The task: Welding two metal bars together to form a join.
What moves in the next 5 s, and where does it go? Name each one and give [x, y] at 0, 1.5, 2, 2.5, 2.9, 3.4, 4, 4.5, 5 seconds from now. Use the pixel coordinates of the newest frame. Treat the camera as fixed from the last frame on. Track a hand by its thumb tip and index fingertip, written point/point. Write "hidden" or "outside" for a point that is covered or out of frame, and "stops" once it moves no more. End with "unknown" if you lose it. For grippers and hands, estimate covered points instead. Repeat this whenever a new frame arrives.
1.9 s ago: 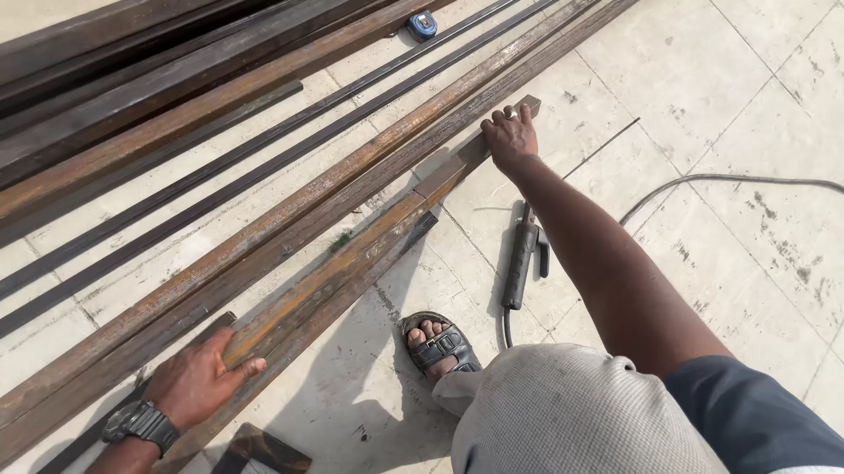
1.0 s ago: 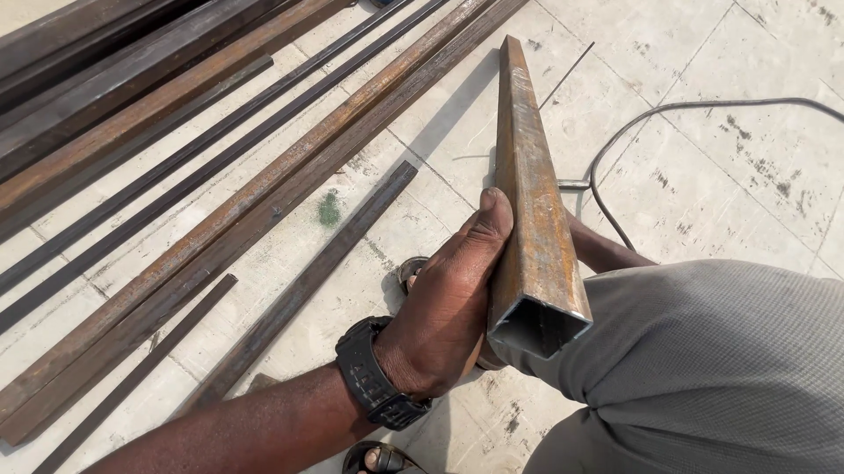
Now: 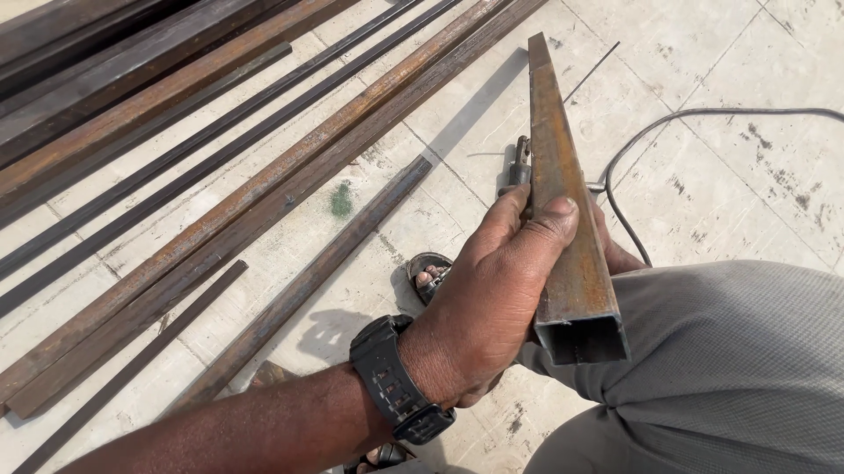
rusty square steel tube with a seam: [559, 178] [526, 145] [510, 159] [519, 160] [418, 215] [353, 212] [267, 249] [234, 256] [220, 262]
left hand: [559, 188]/[581, 201] [466, 183]/[514, 194] [458, 217]/[536, 259] [470, 219]/[546, 256] [364, 357]/[340, 338] [225, 369]/[206, 338] [77, 440]/[44, 411] [29, 441]/outside [55, 428]/[26, 395]
right hand: [561, 175]/[521, 180] [561, 144]/[503, 156] [554, 156]/[506, 166] [567, 144]/[501, 154] [428, 280]/[419, 286] [474, 165]/[465, 134] [407, 160]/[390, 133] [374, 168]/[354, 142] [437, 193]/[439, 150]

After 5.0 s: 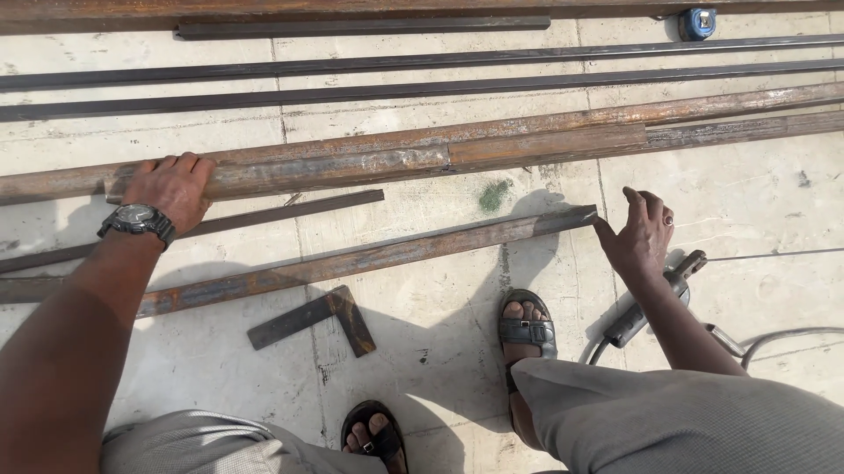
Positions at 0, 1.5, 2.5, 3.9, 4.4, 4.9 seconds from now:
black welding electrode holder with rod and cable: [644, 309] [635, 307] [571, 294] stops
left hand: [207, 205]/[205, 167] [254, 198]/[262, 162] [258, 203]/[270, 164] stops
right hand: [596, 225]/[629, 189] [592, 328]/[650, 263] [529, 352]/[586, 258] [534, 352]/[598, 261] [533, 357]/[590, 264] [533, 355]/[590, 263]

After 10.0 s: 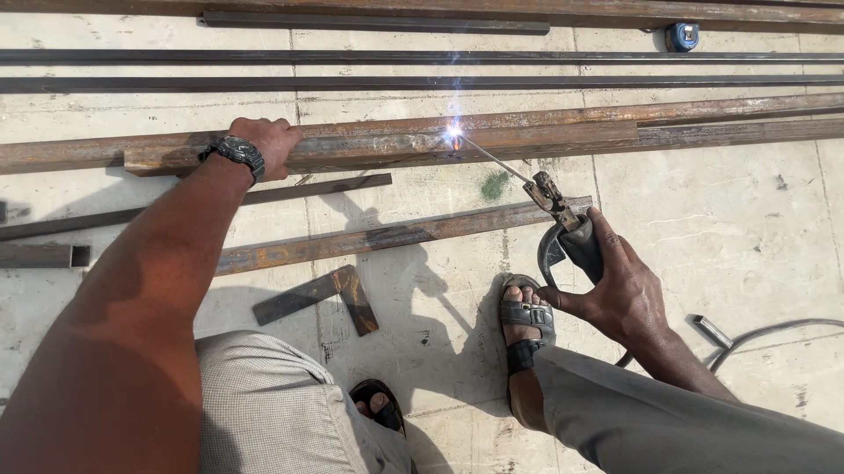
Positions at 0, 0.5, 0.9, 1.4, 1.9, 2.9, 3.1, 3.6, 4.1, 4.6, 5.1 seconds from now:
rusty square steel tube with a seam: [384, 146] [382, 145] [382, 145] [384, 146] [383, 147] [381, 153] [382, 150] [387, 155] [396, 147] [390, 150] [401, 154]
black welding electrode holder with rod and cable: [578, 245] [585, 242] [577, 243] [583, 244] [598, 248] [647, 286] [623, 283] [623, 283] [623, 283] [623, 283] [651, 277]
left hand: [284, 176]/[296, 137] [282, 177]/[294, 141] [282, 177]/[295, 141] [284, 174]/[294, 140] [294, 176]/[302, 135] [305, 175]/[307, 139] [302, 172]/[305, 142] [300, 175]/[301, 149] [314, 193]/[312, 145] [306, 181]/[299, 147] [290, 183]/[285, 150]
right hand: [541, 298]/[597, 212] [543, 294]/[601, 206] [538, 296]/[595, 209] [542, 297]/[597, 211] [552, 297]/[617, 216] [630, 274]/[668, 290] [606, 227]/[653, 209] [555, 160]/[556, 131] [551, 145]/[566, 113] [556, 183]/[580, 131] [620, 289]/[640, 295]

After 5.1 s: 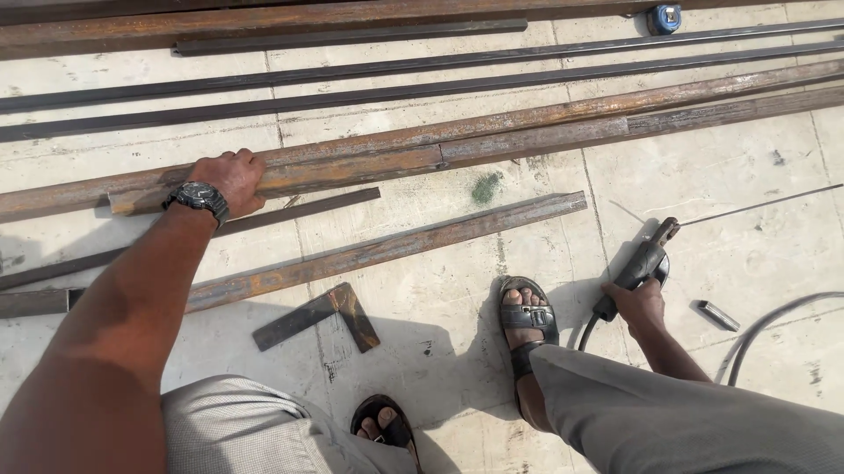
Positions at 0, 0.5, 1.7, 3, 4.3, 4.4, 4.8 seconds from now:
black welding electrode holder with rod and cable: [634, 271] [690, 233] [558, 262] stops
left hand: [260, 203]/[253, 171] [263, 198]/[254, 165] [244, 189]/[244, 165] stops
right hand: [605, 285]/[626, 290] [654, 262]/[684, 255] [528, 319]/[573, 225] stops

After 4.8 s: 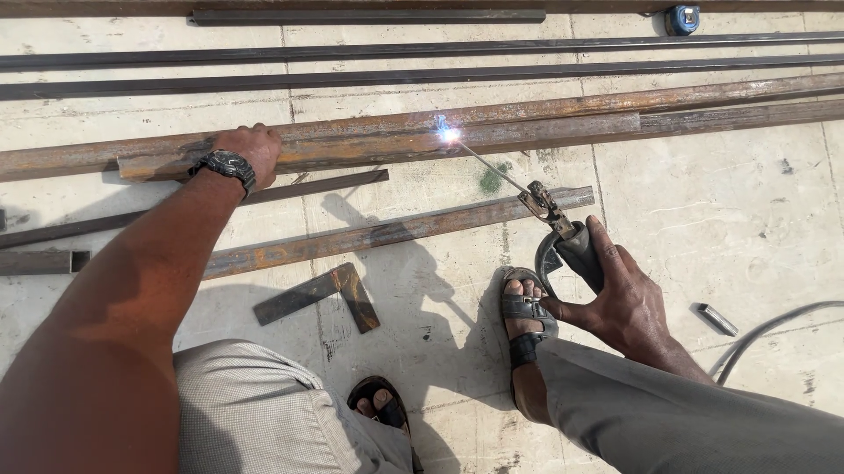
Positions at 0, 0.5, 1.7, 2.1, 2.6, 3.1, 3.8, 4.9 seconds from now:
black welding electrode holder with rod and cable: [578, 253] [579, 254] [579, 254] [578, 254] [582, 255] [579, 254] [578, 252] [572, 237]
right hand: [545, 308]/[596, 219] [547, 309]/[597, 219] [547, 309]/[597, 220] [547, 308]/[596, 220] [549, 309]/[603, 220] [548, 311]/[598, 222] [547, 309]/[596, 220] [534, 292]/[593, 203]

